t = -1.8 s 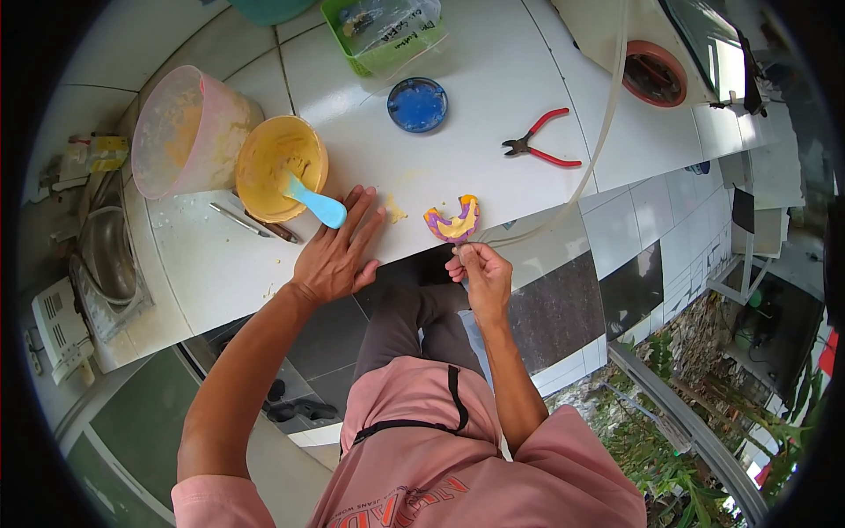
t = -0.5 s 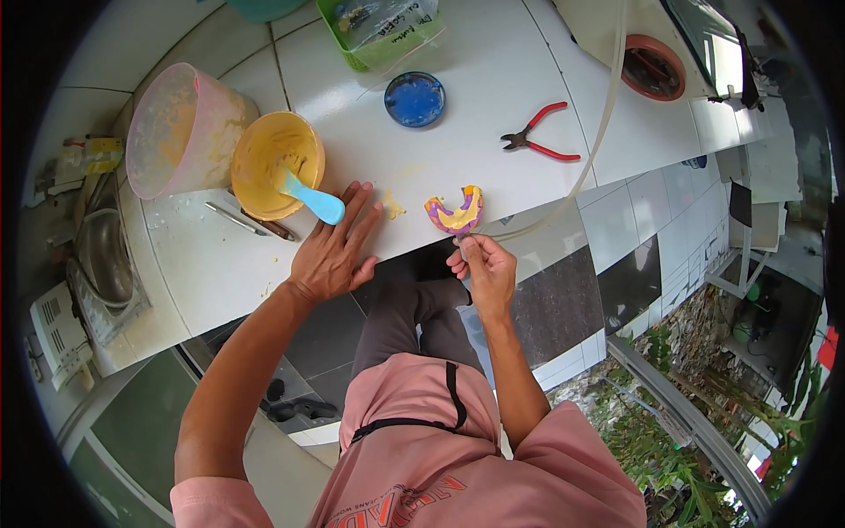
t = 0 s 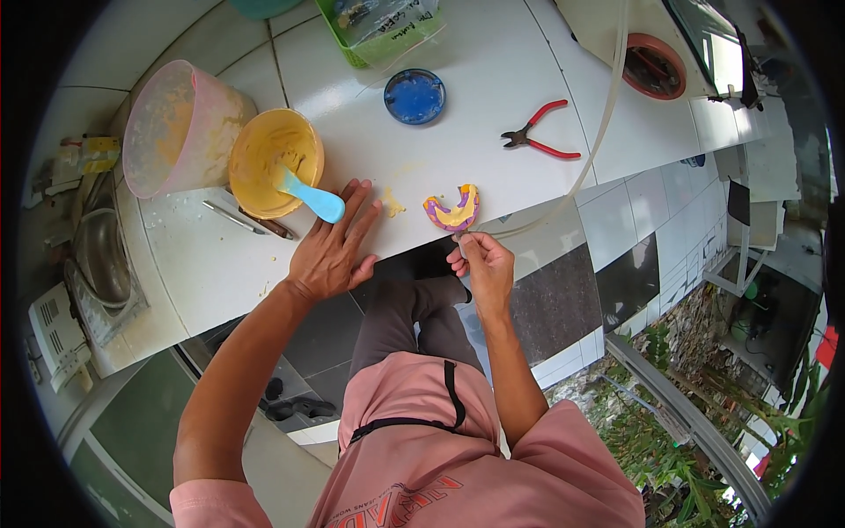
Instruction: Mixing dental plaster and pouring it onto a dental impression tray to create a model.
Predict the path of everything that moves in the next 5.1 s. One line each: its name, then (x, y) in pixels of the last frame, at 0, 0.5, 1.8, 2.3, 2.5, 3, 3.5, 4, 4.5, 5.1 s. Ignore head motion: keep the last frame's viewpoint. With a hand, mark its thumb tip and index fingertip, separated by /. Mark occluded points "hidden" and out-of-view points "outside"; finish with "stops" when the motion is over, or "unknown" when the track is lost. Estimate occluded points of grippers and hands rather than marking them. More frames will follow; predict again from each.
dental impression tray with purple mold and yellow plaster: (454, 216) (454, 217) (460, 215) (467, 216) (463, 216) (470, 222) (474, 217) (459, 222) (452, 222) (455, 217)
right hand: (466, 234)/(454, 242) (489, 234)/(477, 242) (473, 235)/(460, 242) (475, 237)/(465, 239) (483, 233)/(480, 229) (482, 233)/(476, 235) (477, 235)/(462, 241) (468, 237)/(454, 248) (468, 235)/(454, 246) (470, 232)/(456, 241)

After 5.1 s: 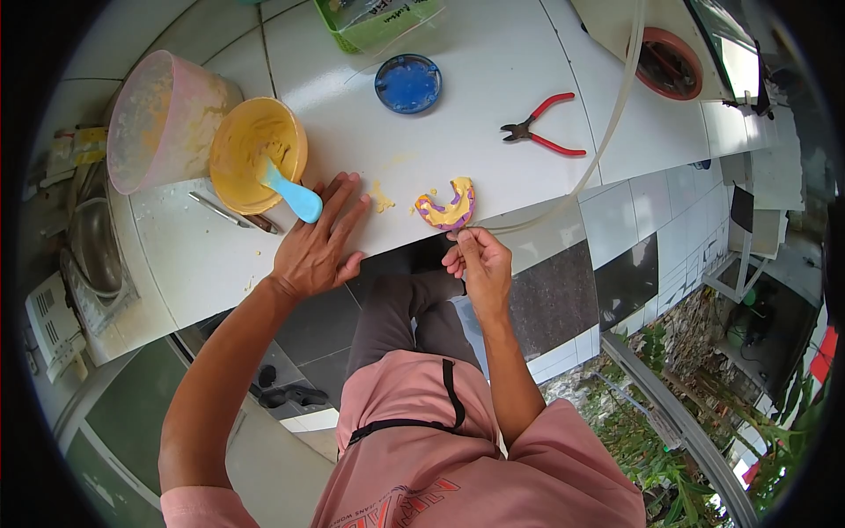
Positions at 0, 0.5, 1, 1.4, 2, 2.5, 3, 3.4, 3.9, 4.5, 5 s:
right hand: (464, 229)/(449, 237) (459, 234)/(446, 244) (461, 232)/(449, 237) (471, 237)/(463, 238) (465, 236)/(453, 242) (457, 248)/(440, 257) (473, 236)/(468, 238) (464, 234)/(454, 238) (458, 231)/(445, 240) (461, 235)/(449, 242) (476, 247)/(464, 249)

